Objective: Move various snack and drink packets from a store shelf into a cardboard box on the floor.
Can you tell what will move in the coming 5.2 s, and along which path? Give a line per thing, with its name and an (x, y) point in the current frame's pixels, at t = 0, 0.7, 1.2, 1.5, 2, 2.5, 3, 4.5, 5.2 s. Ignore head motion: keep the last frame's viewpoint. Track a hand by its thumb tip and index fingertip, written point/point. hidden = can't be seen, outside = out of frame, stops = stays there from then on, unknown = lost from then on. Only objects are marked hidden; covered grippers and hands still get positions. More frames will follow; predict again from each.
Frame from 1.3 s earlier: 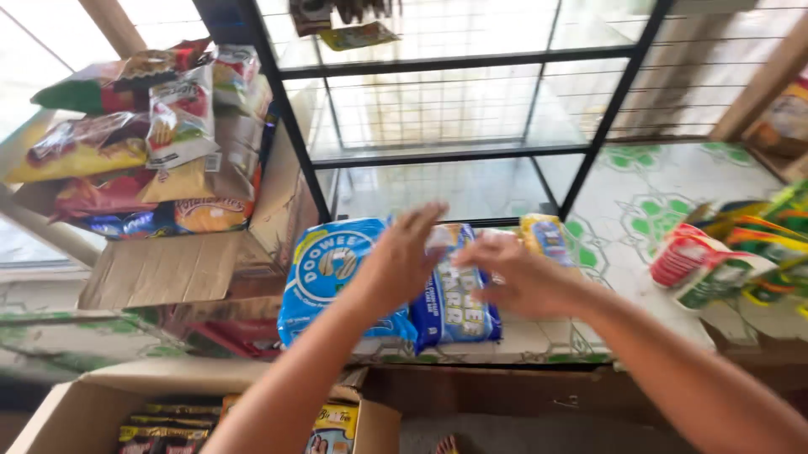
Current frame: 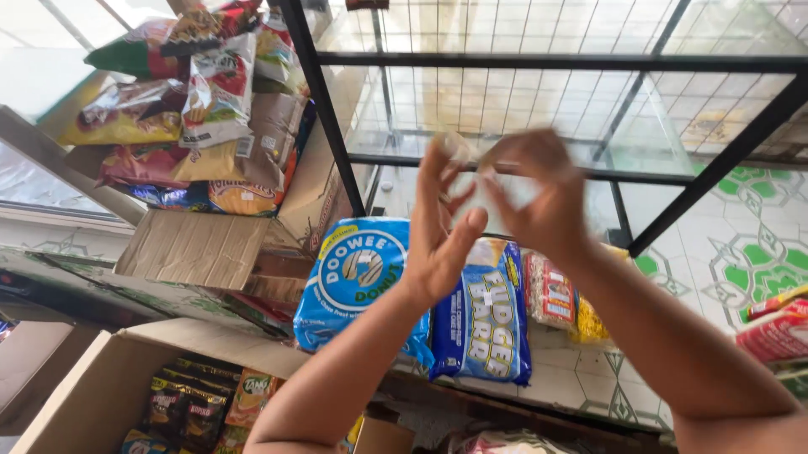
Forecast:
yellow-green Knorr Sinigang packet: (465, 154) outside outside outside outside (183, 441) outside (174, 430) (174, 430)
left hand: (474, 196)/(441, 146) (451, 451)/outside outside outside outside outside (212, 446)/(226, 429) outside outside
right hand: (495, 165)/(500, 158) outside/(480, 449) outside outside outside outside/(219, 419) outside/(205, 447) outside outside

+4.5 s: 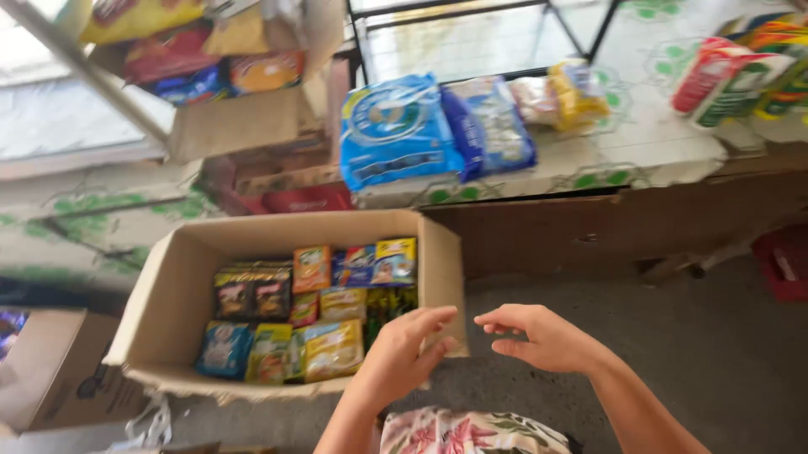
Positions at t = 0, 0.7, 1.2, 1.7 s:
left hand: (451, 344)/(451, 312) (548, 244)/(547, 225) (481, 12)/outside outside
right hand: (493, 349)/(475, 323) (559, 247)/(549, 235) outside outside

